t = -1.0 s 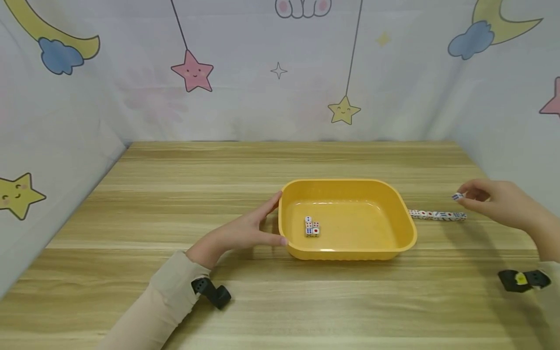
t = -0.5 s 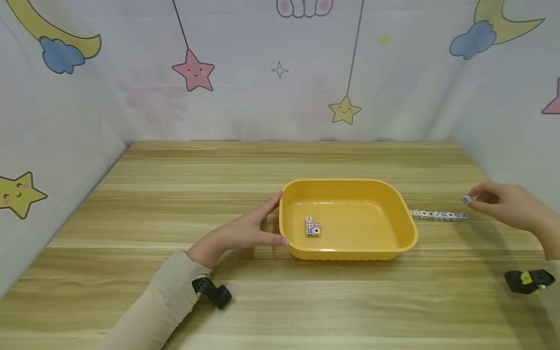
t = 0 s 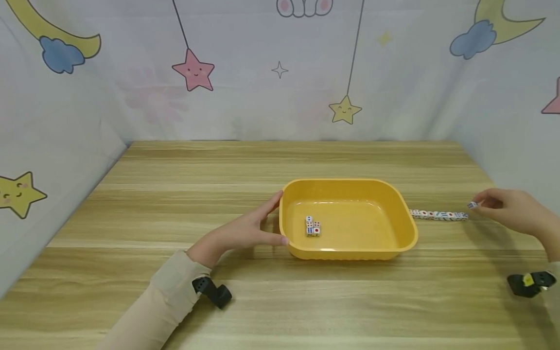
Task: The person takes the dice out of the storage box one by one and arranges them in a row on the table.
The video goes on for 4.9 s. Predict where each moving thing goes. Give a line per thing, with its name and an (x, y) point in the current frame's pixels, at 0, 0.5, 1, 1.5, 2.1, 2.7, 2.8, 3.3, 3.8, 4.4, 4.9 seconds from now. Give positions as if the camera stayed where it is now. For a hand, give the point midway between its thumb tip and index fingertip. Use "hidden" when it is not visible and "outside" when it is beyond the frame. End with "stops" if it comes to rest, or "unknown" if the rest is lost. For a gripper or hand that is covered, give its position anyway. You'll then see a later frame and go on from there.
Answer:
small white die: (473, 205) (471, 213) (470, 215) stops
right hand: (463, 205) (462, 213) (460, 216) (461, 213) (450, 194) (399, 191) (392, 191) (360, 196) (334, 206) (319, 213) (317, 217)

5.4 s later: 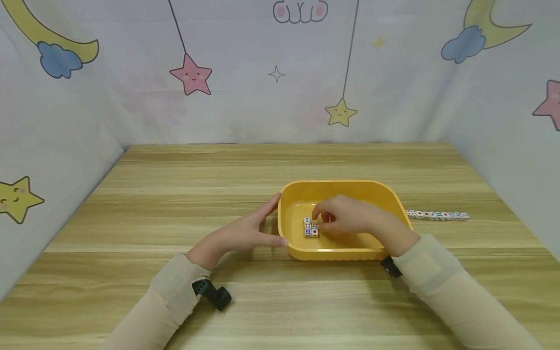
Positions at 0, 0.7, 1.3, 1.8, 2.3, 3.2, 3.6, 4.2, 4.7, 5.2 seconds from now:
small white die: (314, 226) (315, 226) (317, 226) (322, 218) (335, 208) (421, 192) (451, 196) (471, 209) (472, 212) (471, 214)
right hand: (311, 224) (310, 227) (313, 227) (317, 220) (332, 211) (413, 195) (443, 198) (462, 209) (463, 213) (461, 216)

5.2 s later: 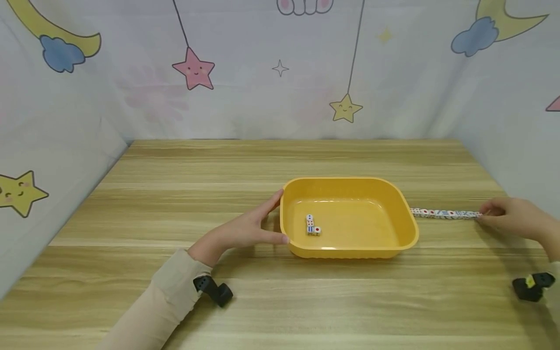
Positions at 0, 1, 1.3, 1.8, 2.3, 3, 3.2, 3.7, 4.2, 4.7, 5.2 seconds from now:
right hand: (468, 216) (450, 192) (426, 190) (389, 190) (357, 197) (319, 215) (315, 218) (314, 224) (313, 229) (313, 232) (316, 225)

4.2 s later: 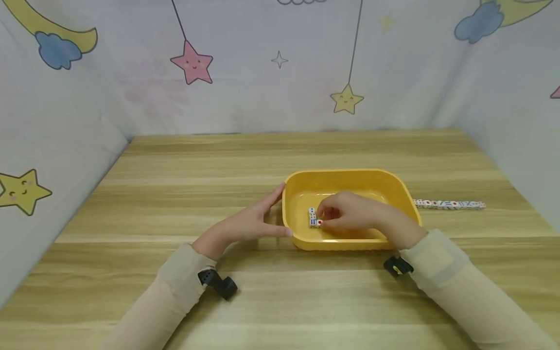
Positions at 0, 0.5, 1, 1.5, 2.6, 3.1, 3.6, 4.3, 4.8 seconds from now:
white die with red dot on top: (319, 223) (319, 223) (324, 216) (352, 197) (483, 171) (503, 182) (500, 200) (496, 204) (493, 207)
right hand: (315, 223) (315, 226) (318, 219) (346, 202) (466, 172) (485, 182) (484, 198) (480, 205) (477, 207)

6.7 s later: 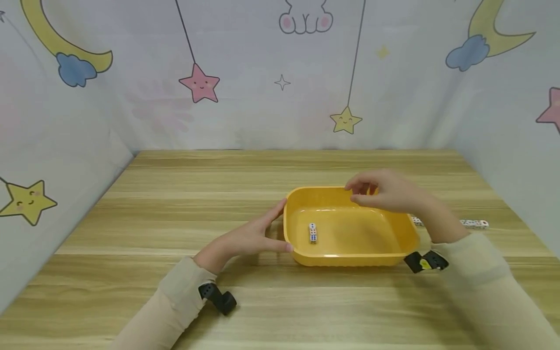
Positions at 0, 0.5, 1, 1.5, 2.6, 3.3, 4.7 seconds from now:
small white die: (312, 227) (312, 227) (312, 227) (312, 227) (313, 227) (315, 227) (370, 199)
right hand: (343, 197) (325, 208) (312, 217) (312, 222) (308, 228) (310, 228) (362, 202)

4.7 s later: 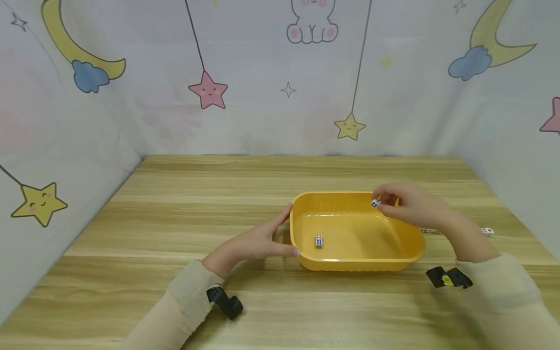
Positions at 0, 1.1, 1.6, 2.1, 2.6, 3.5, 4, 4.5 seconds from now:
small white die: (375, 203) (478, 208) (497, 221) (499, 230) (497, 233) stops
right hand: (368, 206) (466, 208) (484, 219) (488, 227) (485, 231) (466, 207) (414, 199) (372, 207)

